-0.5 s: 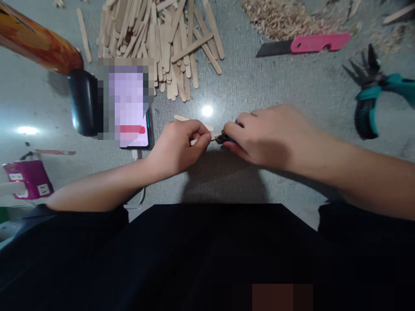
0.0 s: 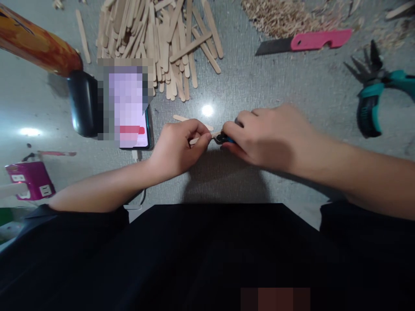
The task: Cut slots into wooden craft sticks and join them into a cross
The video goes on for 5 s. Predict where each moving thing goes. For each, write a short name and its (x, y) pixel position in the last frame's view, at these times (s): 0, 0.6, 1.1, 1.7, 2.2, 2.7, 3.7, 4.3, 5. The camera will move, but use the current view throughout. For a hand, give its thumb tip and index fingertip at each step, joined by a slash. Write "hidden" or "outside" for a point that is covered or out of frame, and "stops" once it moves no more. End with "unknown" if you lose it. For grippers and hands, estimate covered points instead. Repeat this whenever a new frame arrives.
blue and black utility knife: (227, 138) (230, 136) (229, 135) (234, 129) (222, 133) (222, 132) (221, 131) (223, 131) (223, 134)
wooden craft stick: (208, 136) (207, 135) (209, 135) (207, 130) (206, 132) (206, 133) (202, 130) (206, 131) (207, 134)
left hand: (206, 135)/(206, 141) (207, 136)/(205, 141) (208, 139)/(202, 146) (210, 128)/(206, 137) (211, 130)/(206, 136) (212, 130)/(207, 134) (211, 126)/(201, 136) (209, 126)/(202, 139) (212, 127)/(206, 134)
right hand: (227, 141)/(230, 131) (225, 141)/(229, 129) (222, 138)/(231, 128) (223, 133)/(229, 127) (222, 133)/(231, 140) (222, 133)/(242, 141) (224, 132)/(232, 135) (223, 135)/(231, 141) (221, 139)/(240, 145)

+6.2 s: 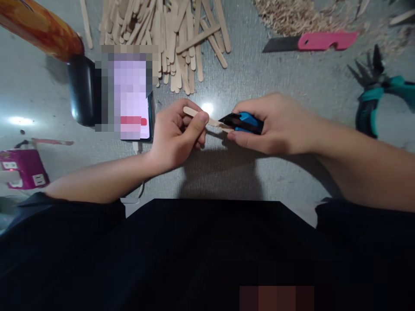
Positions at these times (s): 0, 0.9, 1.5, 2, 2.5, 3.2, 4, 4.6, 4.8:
blue and black utility knife: (246, 121) (244, 132) (248, 143) (244, 138) (242, 148) (242, 152) (246, 155) (247, 152) (245, 152)
wooden craft stick: (207, 120) (209, 119) (242, 125) (231, 113) (224, 96) (224, 103) (225, 105) (227, 100) (228, 101)
left hand: (215, 108)/(202, 120) (213, 129)/(208, 132) (216, 140)/(219, 134) (225, 138)/(219, 142) (217, 123)/(212, 127) (212, 126)/(208, 132) (219, 128)/(211, 135) (224, 121)/(209, 133) (221, 121)/(208, 133)
right hand: (227, 136)/(245, 134) (212, 140)/(223, 137) (214, 142)/(226, 141) (214, 140)/(229, 140) (219, 128)/(215, 125) (217, 131)/(211, 131) (215, 133)/(221, 142) (219, 129)/(221, 139) (218, 131)/(220, 140)

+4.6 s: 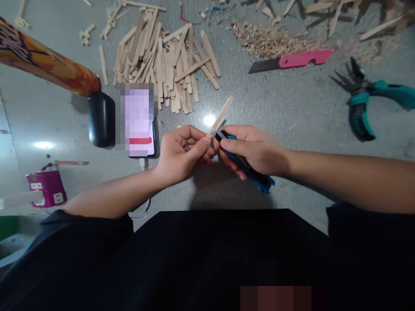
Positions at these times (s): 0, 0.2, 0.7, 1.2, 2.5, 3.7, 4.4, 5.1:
left hand: (218, 135)/(208, 146) (216, 136)/(207, 146) (215, 138)/(208, 146) (214, 143)/(211, 146) (219, 137)/(207, 146) (217, 137)/(208, 145) (223, 149)/(209, 148) (217, 138)/(209, 144)

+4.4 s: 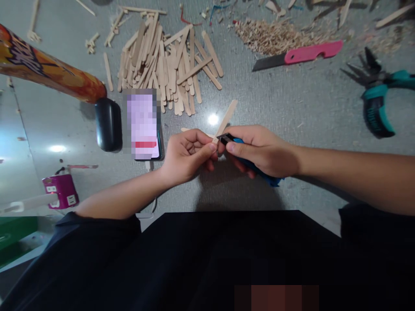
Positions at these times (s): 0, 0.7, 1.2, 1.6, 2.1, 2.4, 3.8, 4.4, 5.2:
left hand: (228, 151)/(213, 150) (221, 140)/(213, 146) (231, 153)/(212, 150) (230, 155)/(213, 152) (230, 154)/(213, 152) (226, 144)/(212, 148) (228, 151)/(212, 149) (225, 145)/(212, 149) (226, 143)/(210, 147)

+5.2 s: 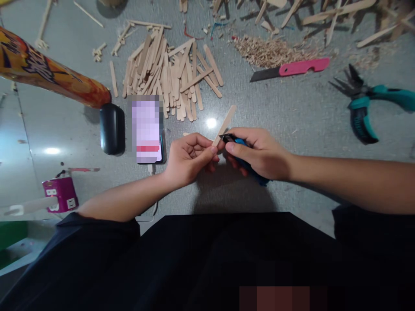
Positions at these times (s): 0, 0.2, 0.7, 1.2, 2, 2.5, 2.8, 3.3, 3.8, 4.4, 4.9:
blue and black utility knife: (244, 161) (245, 158) (234, 140) (233, 141) (266, 121) (263, 129) (228, 143) (239, 132) (259, 131) (265, 127) (271, 127)
wooden craft stick: (224, 125) (224, 126) (220, 121) (222, 125) (225, 135) (221, 144) (169, 106) (177, 106) (194, 113) (196, 117) (205, 129)
wooden craft stick: (186, 134) (186, 134) (186, 134) (186, 134) (186, 134) (186, 134) (186, 134) (212, 130) (206, 145) (210, 144) (215, 151)
left hand: (227, 148)/(212, 151) (229, 151)/(211, 152) (223, 142)/(209, 147) (226, 147)/(210, 151) (215, 139)/(215, 144) (219, 149)/(215, 148) (181, 125)/(182, 133) (183, 117)/(182, 135) (201, 131)/(193, 145) (206, 134)/(199, 146) (211, 146)/(204, 154)
right hand: (221, 147)/(223, 156) (224, 139)/(224, 148) (222, 147)/(227, 135) (221, 147)/(231, 133) (227, 133)/(241, 129) (236, 135)/(237, 128) (224, 142)/(226, 136) (232, 142)/(237, 141) (224, 153)/(238, 146) (234, 142)/(241, 146) (241, 145)/(245, 147)

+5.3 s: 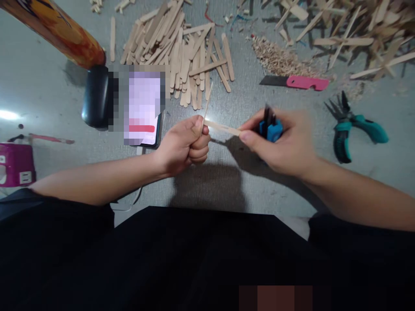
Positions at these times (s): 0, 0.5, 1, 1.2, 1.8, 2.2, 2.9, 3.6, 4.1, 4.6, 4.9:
blue and black utility knife: (270, 128) (266, 127) (272, 141) (271, 148) (270, 155) (279, 165) (267, 165) (267, 148) (265, 147) (253, 160) (255, 150)
wooden craft stick: (207, 105) (225, 127) (240, 149) (241, 156) (239, 158) (238, 160) (239, 162) (226, 125) (224, 120) (230, 141) (229, 129)
wooden craft stick: (224, 128) (221, 142) (214, 152) (209, 160) (205, 164) hidden hidden (207, 153) (210, 150) (201, 164) (200, 152)
left hand: (210, 121)/(203, 136) (228, 145)/(216, 156) (219, 159)/(218, 168) (218, 164)/(216, 173) (220, 166)/(215, 173) (222, 169)/(215, 173) (220, 171)/(215, 175) (227, 151)/(214, 159) (228, 150)/(215, 152) (230, 173)/(218, 169) (226, 157)/(217, 160)
right hand: (236, 135)/(243, 138) (235, 140)/(244, 139) (245, 142)/(245, 146) (247, 146)/(243, 151) (246, 151)/(241, 155) (253, 155)/(246, 158) (246, 159)/(237, 164) (235, 148)/(242, 153) (232, 150)/(242, 155) (218, 165)/(230, 169) (222, 155)/(234, 162)

